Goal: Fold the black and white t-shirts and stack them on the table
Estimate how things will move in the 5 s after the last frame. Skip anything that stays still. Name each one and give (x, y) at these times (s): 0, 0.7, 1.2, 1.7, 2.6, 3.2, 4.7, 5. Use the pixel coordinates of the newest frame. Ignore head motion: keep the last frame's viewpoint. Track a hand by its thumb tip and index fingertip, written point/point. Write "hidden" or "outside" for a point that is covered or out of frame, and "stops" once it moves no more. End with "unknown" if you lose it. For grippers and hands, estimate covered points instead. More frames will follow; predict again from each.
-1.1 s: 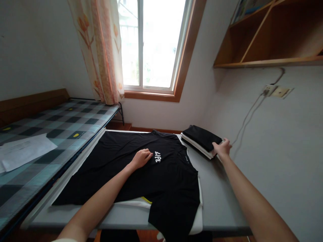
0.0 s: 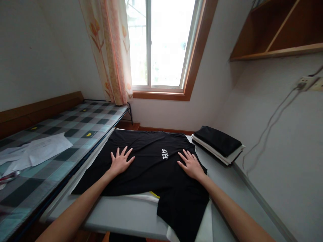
black t-shirt with LIFE print: (150, 165) (153, 152) (153, 151) (155, 152) (154, 152) stops
white t-shirt: (145, 197) (148, 171) (150, 170) (179, 195) stops
left hand: (133, 158)/(132, 149) (120, 144)/(119, 139) (118, 146)/(117, 142) (102, 165)/(107, 161) (97, 152)/(97, 154) (96, 158)/(96, 161) (155, 174)/(156, 173) (153, 171)/(153, 172)
right hand: (178, 162)/(178, 153) (176, 159)/(179, 150) (182, 158)/(183, 152) (191, 185)/(186, 180) (194, 181)/(196, 185) (193, 179)/(195, 184) (201, 171)/(195, 170) (200, 162)/(195, 165)

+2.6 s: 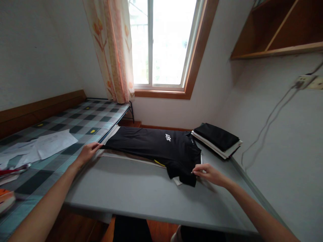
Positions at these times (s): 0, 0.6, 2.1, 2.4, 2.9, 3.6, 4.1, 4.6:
left hand: (103, 145)/(102, 148) (102, 151)/(102, 154) (157, 167)/(158, 166) (155, 164)/(155, 165) (145, 163)/(147, 162) (116, 158)/(119, 158) (108, 159)/(112, 157) (98, 153)/(100, 153)
right hand: (193, 171)/(194, 176) (192, 170)/(194, 174) (199, 163)/(194, 163) (198, 155)/(195, 158) (190, 163)/(188, 158) (192, 163)/(191, 161) (194, 163)/(192, 160) (194, 161)/(191, 155)

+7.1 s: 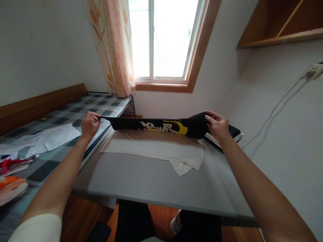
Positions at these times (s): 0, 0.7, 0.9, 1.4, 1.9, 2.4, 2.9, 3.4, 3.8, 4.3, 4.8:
black t-shirt with LIFE print: (155, 126) (155, 141) (155, 142) (155, 143) (154, 141) (153, 141) stops
left hand: (100, 119)/(100, 118) (99, 151)/(99, 152) (96, 155)/(99, 156) (104, 154)/(105, 156) (176, 156)/(179, 153) (178, 144)/(178, 141) (185, 163)/(184, 146) (169, 157)/(171, 156) (177, 153)/(177, 152) (180, 164)/(184, 151) (177, 154)/(179, 149)
right hand: (203, 116)/(203, 112) (202, 160)/(197, 155) (202, 163)/(199, 159) (200, 166)/(196, 161) (200, 167)/(197, 162) (185, 138)/(181, 135) (183, 142)/(183, 149) (177, 154)/(175, 155) (195, 145)/(193, 145) (194, 143)/(194, 145) (195, 143)/(197, 148)

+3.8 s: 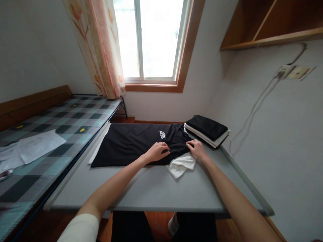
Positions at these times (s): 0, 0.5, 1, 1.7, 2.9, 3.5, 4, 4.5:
left hand: (170, 153)/(171, 153) (173, 164)/(177, 151) (170, 154)/(172, 149) (163, 148)/(163, 144) (169, 159)/(172, 156) (166, 152)/(168, 151) (136, 159)/(139, 152) (109, 157)/(112, 147)
right hand: (187, 144)/(186, 144) (186, 142)/(186, 144) (187, 142)/(190, 147) (168, 142)/(169, 142) (189, 144)/(189, 144) (194, 138)/(194, 138) (186, 150)/(182, 149) (181, 159)/(176, 151)

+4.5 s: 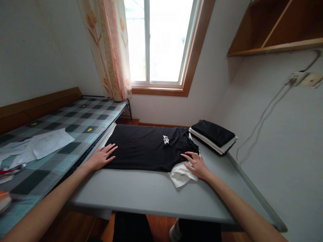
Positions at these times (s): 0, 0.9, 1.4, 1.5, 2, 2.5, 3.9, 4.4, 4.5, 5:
black t-shirt with LIFE print: (150, 148) (146, 153) (146, 147) (146, 147) (146, 143) stops
white t-shirt: (181, 175) (152, 167) stops
left hand: (114, 158)/(118, 148) (95, 168)/(96, 168) (89, 156)/(90, 154) (91, 153)/(92, 152) (106, 140)/(106, 140) (107, 139)/(108, 138) (104, 154)/(110, 148) (99, 149)/(102, 148) (99, 148)/(102, 148) (103, 151)/(106, 150)
right hand: (185, 163)/(181, 156) (194, 161)/(190, 161) (196, 163)/(192, 165) (195, 160)/(191, 161) (189, 151)/(189, 154) (191, 151)/(192, 151) (199, 158)/(194, 149) (202, 158)/(197, 156) (202, 158)/(197, 156) (195, 160)/(188, 156)

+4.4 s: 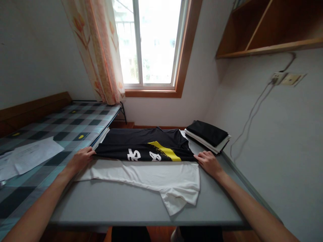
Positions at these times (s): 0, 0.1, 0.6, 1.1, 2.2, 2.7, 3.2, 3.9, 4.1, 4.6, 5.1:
black t-shirt with LIFE print: (143, 146) (143, 146) (143, 147) (141, 155) (142, 160) stops
white t-shirt: (146, 174) (146, 174) (146, 174) (142, 189) (145, 195) stops
left hand: (91, 157)/(95, 157) (91, 157)/(95, 157) (96, 160)/(99, 158) (88, 169)/(90, 168) (128, 142)/(128, 138) (127, 142)/(128, 138) (149, 137)/(148, 136) (154, 135)/(155, 135) (155, 134)/(155, 134) (154, 135)/(155, 132) (124, 134)/(127, 134)
right hand: (199, 159)/(193, 157) (199, 159)/(193, 157) (192, 162)/(185, 158) (189, 167)/(186, 169) (162, 127)/(162, 128) (165, 131)/(161, 127) (174, 144)/(173, 140) (167, 144)/(166, 146) (176, 137)/(176, 136) (179, 137)/(178, 137) (179, 138)/(178, 138)

